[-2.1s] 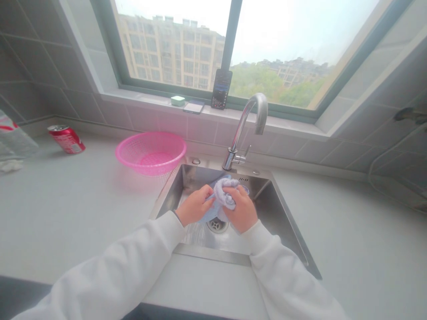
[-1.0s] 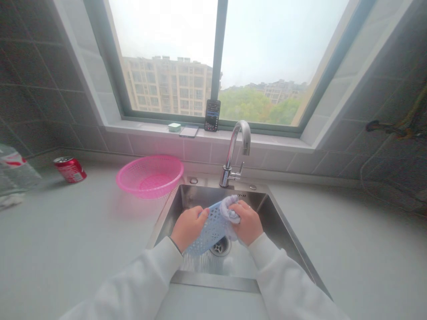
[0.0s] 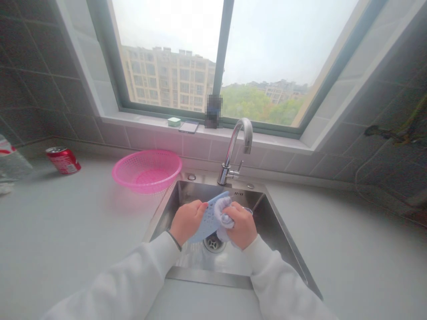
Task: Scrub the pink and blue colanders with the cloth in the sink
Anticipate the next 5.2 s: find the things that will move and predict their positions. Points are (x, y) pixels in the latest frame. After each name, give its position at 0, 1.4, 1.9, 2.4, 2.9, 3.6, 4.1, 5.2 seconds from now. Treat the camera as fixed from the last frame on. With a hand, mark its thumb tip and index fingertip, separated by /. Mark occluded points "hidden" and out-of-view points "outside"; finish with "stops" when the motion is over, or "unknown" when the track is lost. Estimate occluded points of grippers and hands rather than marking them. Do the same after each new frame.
white and lavender striped cloth: (223, 217) (221, 221) (219, 221) (241, 210) (220, 219) (246, 211) (238, 208) (230, 207)
left hand: (204, 204)/(200, 216) (206, 207)/(203, 220) (207, 207)/(202, 220) (205, 216)/(202, 221) (206, 216)/(205, 219) (207, 210)/(202, 215) (209, 214)/(203, 219) (211, 215)/(205, 219)
right hand: (226, 219)/(221, 218) (222, 223)/(218, 224) (222, 223)/(217, 224) (244, 207)/(239, 203) (221, 221)/(218, 222) (248, 208)/(241, 205) (238, 209)/(234, 208) (231, 211)/(226, 211)

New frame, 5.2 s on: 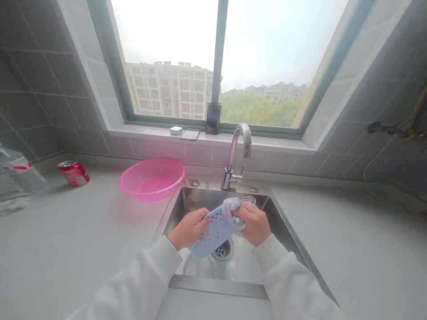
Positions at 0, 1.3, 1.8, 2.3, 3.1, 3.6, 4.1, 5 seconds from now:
blue plastic colander: (215, 230) (213, 235) (216, 223) (219, 215) (215, 235) (216, 233) (216, 235) (217, 230)
white and lavender striped cloth: (234, 212) (233, 217) (254, 214) (259, 212) (242, 209) (240, 211) (238, 212) (241, 209)
left hand: (215, 220)/(210, 225) (216, 220)/(211, 226) (199, 208)/(199, 212) (199, 204)/(197, 209) (215, 221)/(210, 224) stops
right hand: (235, 216)/(230, 216) (227, 224)/(224, 228) (252, 210)/(247, 207) (257, 209)/(254, 204) (241, 213)/(235, 210) (239, 213)/(232, 210) (233, 218)/(227, 216) (238, 215)/(230, 212)

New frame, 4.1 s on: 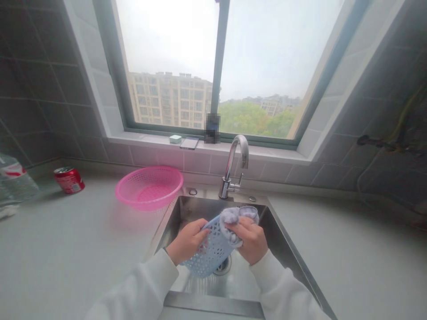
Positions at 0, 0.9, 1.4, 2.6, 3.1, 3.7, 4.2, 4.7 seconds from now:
blue plastic colander: (213, 246) (214, 242) (211, 241) (214, 204) (229, 210) (217, 221) (215, 221) (214, 226)
left hand: (214, 231)/(209, 235) (212, 228)/(208, 233) (211, 226)/(207, 232) (190, 212)/(190, 216) (218, 251)/(223, 251) (214, 234)/(215, 215) (211, 230)/(213, 216) (212, 229)/(215, 216)

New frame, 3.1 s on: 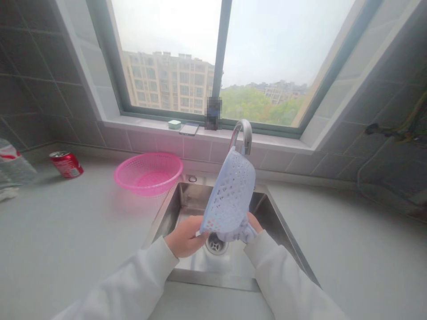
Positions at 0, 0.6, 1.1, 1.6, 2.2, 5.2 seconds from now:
blue plastic colander: (229, 196) (216, 206) (215, 206) (213, 211) (210, 214) (215, 203)
left hand: (217, 233)/(222, 234) (214, 218)/(214, 201) (211, 214)/(213, 202) (211, 213)/(214, 202) (208, 210)/(211, 200) (202, 205)/(195, 188)

